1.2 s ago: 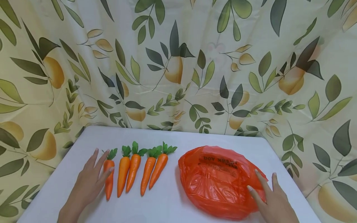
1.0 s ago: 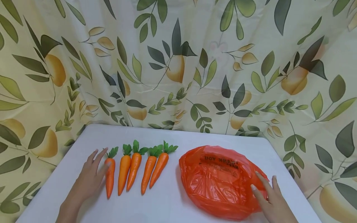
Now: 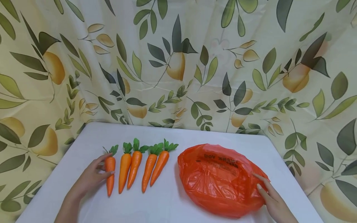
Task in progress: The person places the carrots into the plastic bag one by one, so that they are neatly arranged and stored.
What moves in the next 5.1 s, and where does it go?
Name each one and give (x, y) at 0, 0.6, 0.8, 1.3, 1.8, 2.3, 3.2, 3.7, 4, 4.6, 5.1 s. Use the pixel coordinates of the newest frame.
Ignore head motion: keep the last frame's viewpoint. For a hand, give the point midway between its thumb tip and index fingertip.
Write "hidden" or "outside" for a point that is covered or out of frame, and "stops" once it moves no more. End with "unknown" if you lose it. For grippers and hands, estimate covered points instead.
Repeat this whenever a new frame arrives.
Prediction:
orange toy carrot: (110, 173) (111, 174) (110, 173) (116, 168) (135, 158) (157, 153) (186, 151) (204, 154) (215, 160) (224, 170) (224, 167)
left hand: (122, 163) (121, 164) (121, 164) (127, 156) (143, 147) (164, 143) (194, 141) (212, 144) (223, 151) (232, 162) (232, 158)
right hand: (259, 178) (258, 176) (256, 179) (254, 182) stops

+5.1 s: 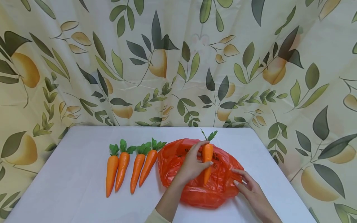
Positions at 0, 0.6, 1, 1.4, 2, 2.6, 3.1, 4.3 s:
orange toy carrot: (208, 160) (214, 176) stops
left hand: (218, 152) (226, 173) (225, 170) (227, 167) (229, 168) (228, 172) (225, 165) (175, 151)

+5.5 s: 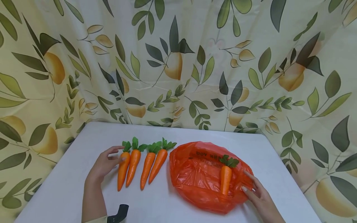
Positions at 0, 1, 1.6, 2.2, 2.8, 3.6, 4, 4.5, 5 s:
yellow-orange toy carrot: (123, 169) (123, 169) (124, 163) (131, 160) (145, 160) (156, 157) (171, 156) (190, 156) (203, 160)
left hand: (131, 153) (135, 159) (135, 152) (141, 148) (156, 149) (168, 146) (181, 143) (201, 144) (216, 149)

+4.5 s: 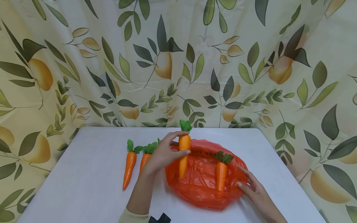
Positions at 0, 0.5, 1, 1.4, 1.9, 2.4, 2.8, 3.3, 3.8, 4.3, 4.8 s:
yellow-orange toy carrot: (184, 154) (197, 157) (207, 162) (210, 164) (213, 172) (210, 173) stops
left hand: (195, 142) (210, 146) (220, 151) (222, 153) (224, 164) (222, 166) (220, 167) (220, 167) (219, 162) (213, 155) (202, 153)

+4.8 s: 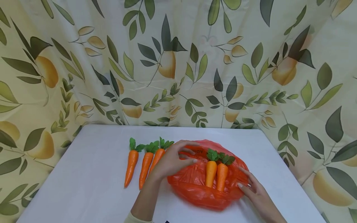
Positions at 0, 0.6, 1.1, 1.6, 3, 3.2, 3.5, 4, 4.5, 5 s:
orange toy carrot: (131, 167) (131, 167) (131, 167) (130, 167) (132, 164) (133, 160) (138, 156) (146, 152) (155, 150) (162, 150)
left hand: (204, 153) (174, 148) (145, 155) (140, 158) (143, 156) (145, 153) (150, 148) (157, 146) (165, 144) (171, 144)

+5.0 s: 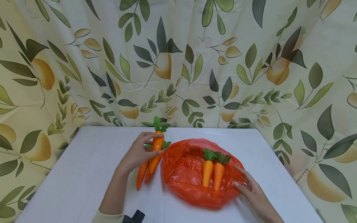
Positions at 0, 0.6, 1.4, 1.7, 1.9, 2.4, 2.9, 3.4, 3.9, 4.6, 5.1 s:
orange toy carrot: (157, 149) (165, 150) (181, 150) (186, 151) (190, 152) (201, 157) (205, 160) (202, 164) (199, 168) (201, 173) (202, 173)
left hand: (168, 144) (178, 145) (193, 145) (199, 146) (202, 147) (213, 152) (217, 155) (214, 159) (210, 163) (212, 169) (212, 171)

